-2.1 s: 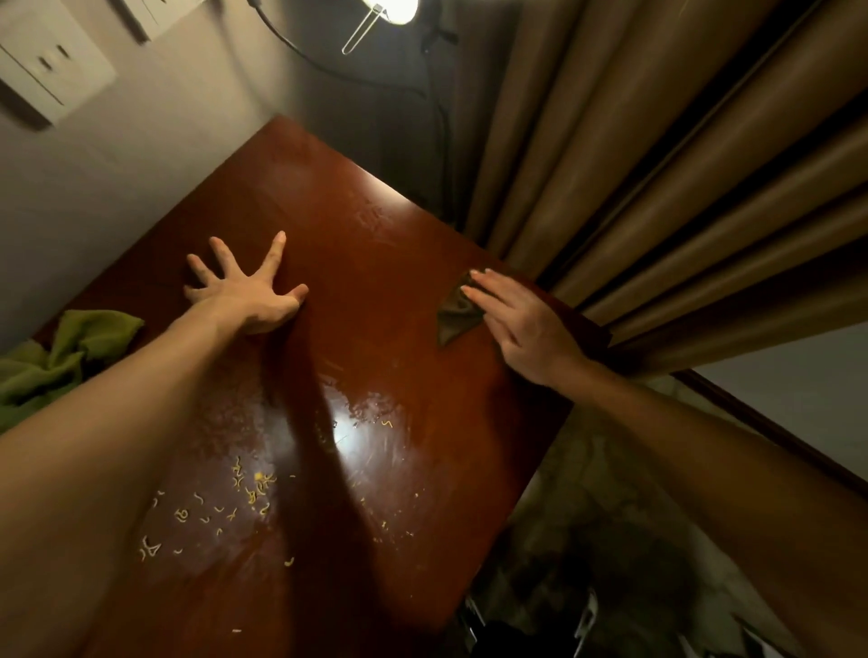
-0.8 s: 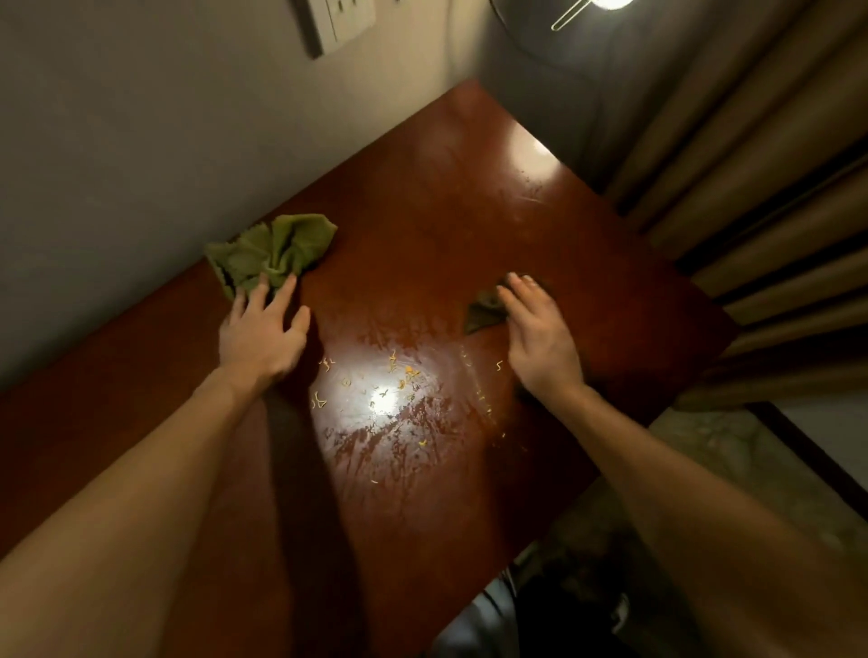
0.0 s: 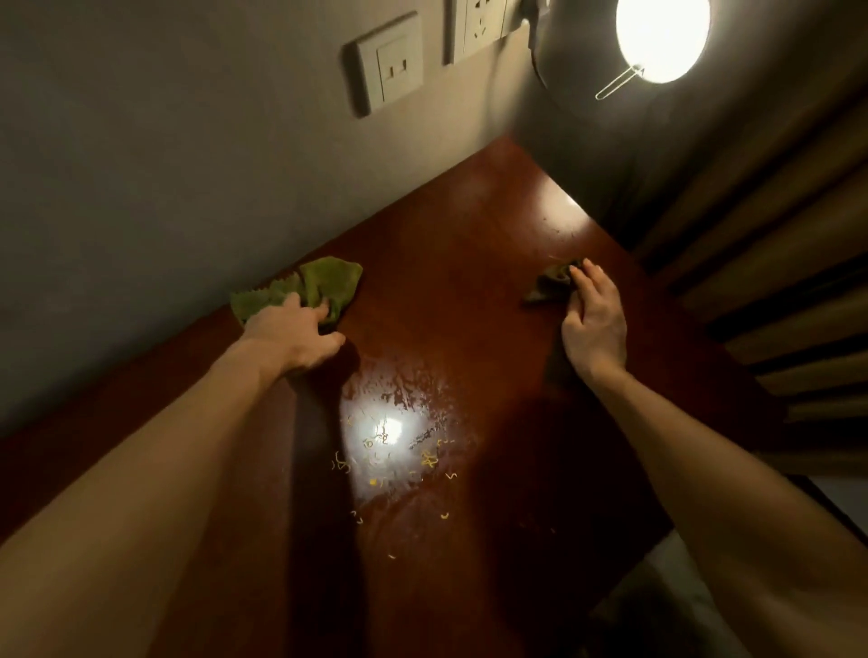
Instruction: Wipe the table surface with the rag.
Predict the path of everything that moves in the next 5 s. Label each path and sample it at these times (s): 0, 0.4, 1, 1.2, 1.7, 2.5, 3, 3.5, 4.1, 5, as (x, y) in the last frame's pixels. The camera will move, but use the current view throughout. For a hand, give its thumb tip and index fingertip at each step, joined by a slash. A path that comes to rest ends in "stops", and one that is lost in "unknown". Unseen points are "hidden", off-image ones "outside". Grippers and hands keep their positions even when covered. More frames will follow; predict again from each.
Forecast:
dark olive rag: (555, 284) (466, 292) (506, 284) (550, 320) (497, 389) (488, 395) (447, 421) (510, 399) (668, 358) (557, 395)
left hand: (347, 331)/(328, 297) (342, 321)/(328, 312) (357, 334)/(328, 298) (356, 331)/(326, 296) (357, 332)/(326, 291) (293, 642)/(242, 642) (292, 641)/(235, 648) stops
right hand: (576, 296)/(577, 269) (492, 306)/(478, 274) (533, 293)/(524, 265) (566, 344)/(565, 314) (525, 420)/(504, 384) (514, 414)/(494, 379) (475, 430)/(450, 396) (536, 403)/(512, 375) (697, 370)/(678, 334) (600, 395)/(560, 369)

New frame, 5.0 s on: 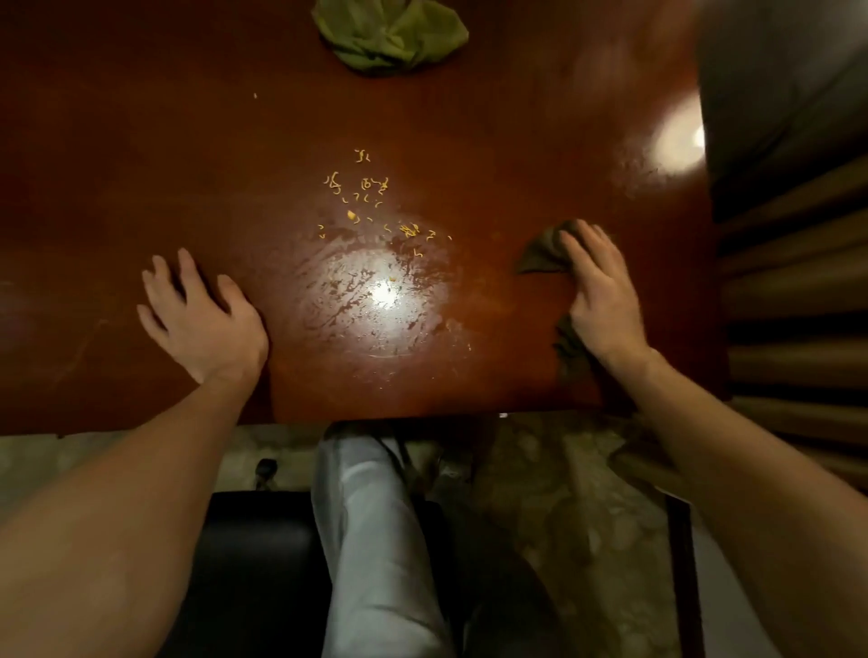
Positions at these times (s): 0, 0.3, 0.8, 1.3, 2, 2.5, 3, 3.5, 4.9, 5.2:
dark olive rag: (551, 258) (559, 304) (444, 272) (513, 275) (396, 172) (321, 174) (343, 214) (380, 165) (270, 159) (267, 79)
yellow noodle crumbs: (372, 205) (372, 205) (372, 205) (372, 205) (349, 178) (317, 196) (320, 204) (320, 204) (328, 209) (330, 207)
right hand: (587, 280)/(571, 234) (566, 338)/(575, 301) (411, 312)/(466, 272) (521, 304)/(550, 276) (384, 190)/(418, 163) (332, 179)/(330, 158) (358, 141)/(346, 133) (425, 73)/(411, 79) (308, 165)/(284, 168) (268, 50)/(257, 39)

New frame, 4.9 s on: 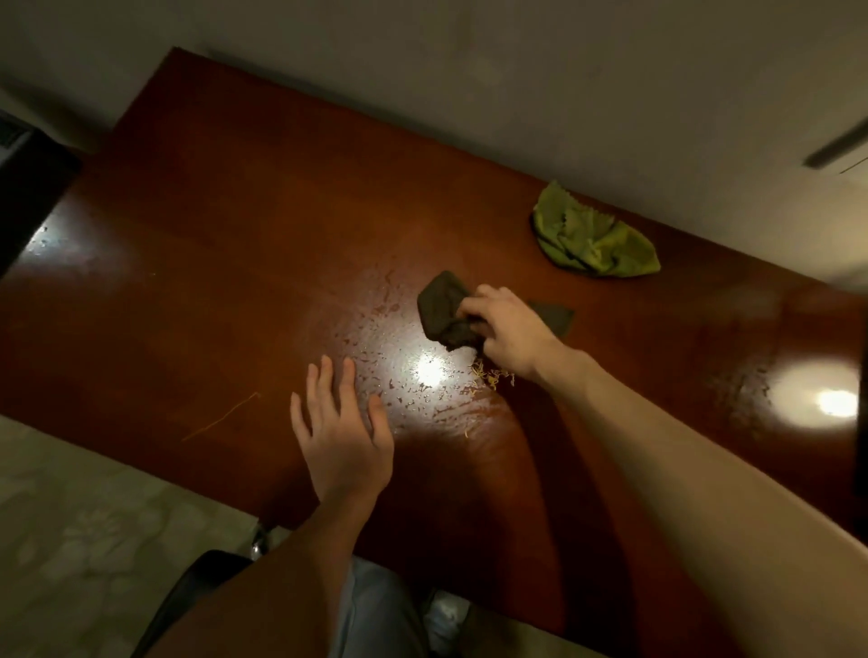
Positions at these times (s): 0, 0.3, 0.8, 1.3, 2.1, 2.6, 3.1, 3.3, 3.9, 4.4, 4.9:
dark olive rag: (454, 311) (480, 248) (467, 341) (523, 331) (513, 329) (553, 293) (479, 323) (479, 351) (404, 325) (383, 338) (162, 353)
yellow noodle crumbs: (490, 376) (491, 374) (494, 386) (493, 409) stops
left hand: (370, 396)/(340, 363) (370, 395)/(341, 361) (369, 398)/(339, 363) (370, 397)/(339, 364) (370, 398)/(340, 363) (369, 398)/(339, 363) (369, 397)/(339, 365) (370, 397)/(339, 363) (368, 396)/(339, 362) (354, 375)/(311, 335) (144, 384)/(130, 381)
right hand: (485, 329)/(463, 322) (493, 232)/(487, 219) (480, 350)/(473, 343) (551, 340)/(537, 312) (557, 301)/(514, 304) (588, 243)/(542, 240) (494, 353)/(475, 339) (503, 376)/(478, 369) (406, 345)/(399, 342) (399, 340)/(384, 332) (199, 366)/(166, 342)

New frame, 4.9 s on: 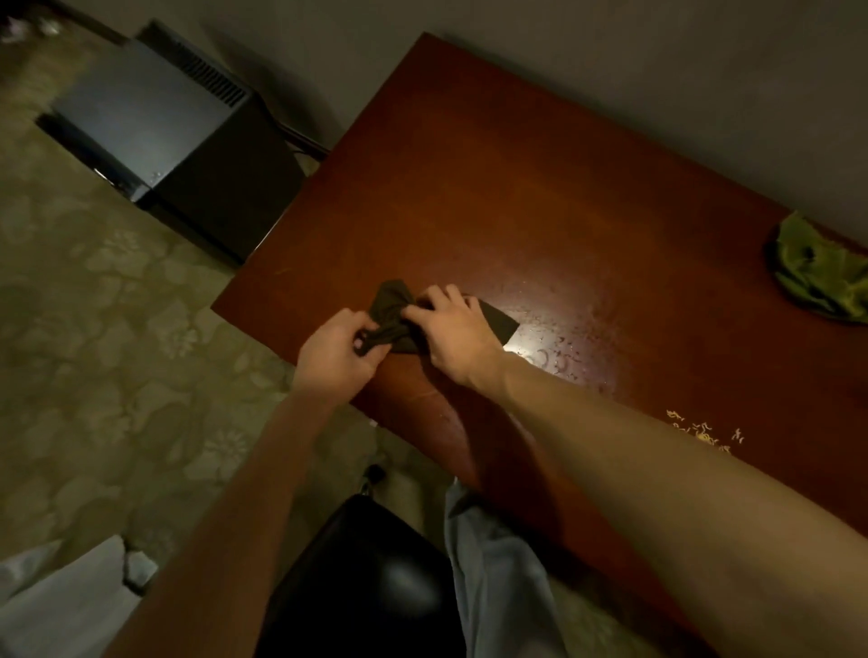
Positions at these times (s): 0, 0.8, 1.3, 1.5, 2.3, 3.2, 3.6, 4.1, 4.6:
dark olive rag: (404, 320) (512, 408) (639, 454) (665, 438) (827, 389) (733, 393) (752, 371) (717, 391) (862, 458)
yellow noodle crumbs: (704, 433) (704, 433) (704, 433) (712, 442) (771, 462) (728, 438) (736, 435) stops
left hand: (387, 344)/(377, 340) (493, 433)/(497, 406) (610, 476)/(629, 456) (631, 455)/(655, 443) (777, 381)/(797, 383) (713, 381)/(723, 378) (712, 355)/(721, 352) (681, 401)/(690, 395) (823, 442)/(830, 440)
right hand: (432, 338)/(405, 311) (532, 453)/(526, 412) (659, 518)/(657, 457) (680, 502)/(680, 443) (866, 418)/(867, 391) (752, 446)/(749, 430) (804, 389)/(785, 375) (756, 416)/(736, 403) outside

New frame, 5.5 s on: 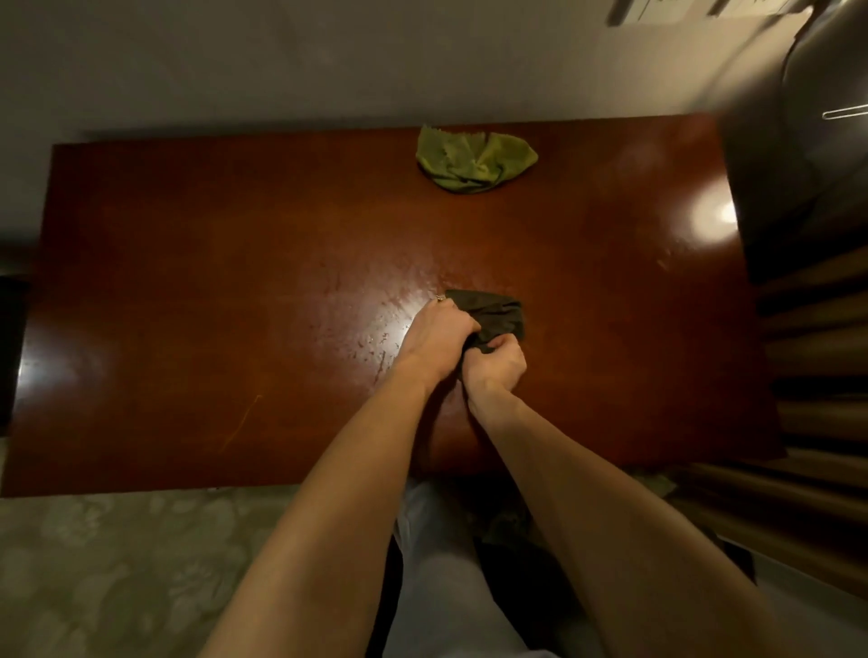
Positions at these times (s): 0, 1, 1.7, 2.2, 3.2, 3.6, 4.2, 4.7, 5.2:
dark olive rag: (488, 316) (473, 235) (429, 235) (420, 222) (403, 275) (399, 303) (387, 362) (388, 398) (393, 383)
yellow noodle crumbs: (436, 323) (436, 323) (436, 323) (436, 323) (436, 323) (427, 344) (422, 401) hidden hidden
left hand: (463, 336)/(476, 340) (440, 237)/(434, 220) (375, 229)/(384, 230) (384, 231)/(373, 212) (384, 286)/(379, 303) (372, 312)/(367, 337) (364, 391)/(371, 385) (362, 435)/(361, 407) (386, 411)/(394, 399)
right hand: (482, 357)/(486, 350) (527, 231)/(520, 218) (490, 208)/(492, 217) (465, 191)/(478, 191) (454, 304)/(429, 291) (446, 325)/(425, 322) (439, 386)/(419, 378) (433, 431)/(409, 388) (419, 411)/(396, 376)

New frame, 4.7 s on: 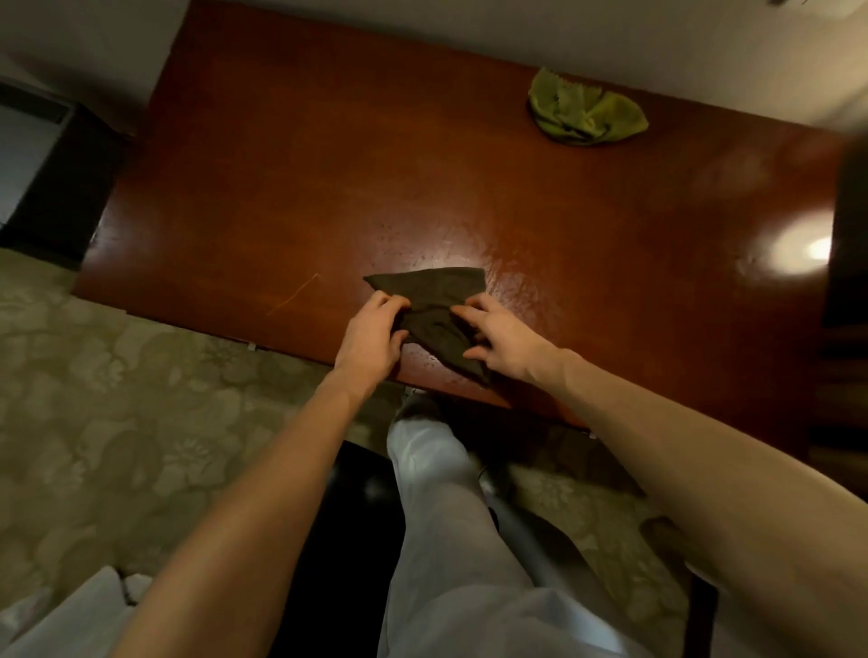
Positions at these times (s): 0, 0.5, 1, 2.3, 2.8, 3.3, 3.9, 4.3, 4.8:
dark olive rag: (437, 309) (445, 298) (446, 317) (483, 268) (464, 304) (478, 255) (526, 285) (438, 331) (567, 226)
left hand: (404, 336)/(410, 310) (432, 320)/(441, 313) (415, 319)/(415, 298) (438, 316)/(414, 246) (437, 318)/(414, 248) (433, 291)/(416, 229) (429, 281)/(443, 195) stops
right hand: (470, 353)/(457, 309) (461, 332)/(449, 294) (468, 345)/(451, 306) (507, 282)/(491, 253) (442, 333)/(470, 308) (478, 281)/(481, 262) (518, 295)/(533, 288) (431, 355)/(438, 332) (560, 234)/(579, 220)

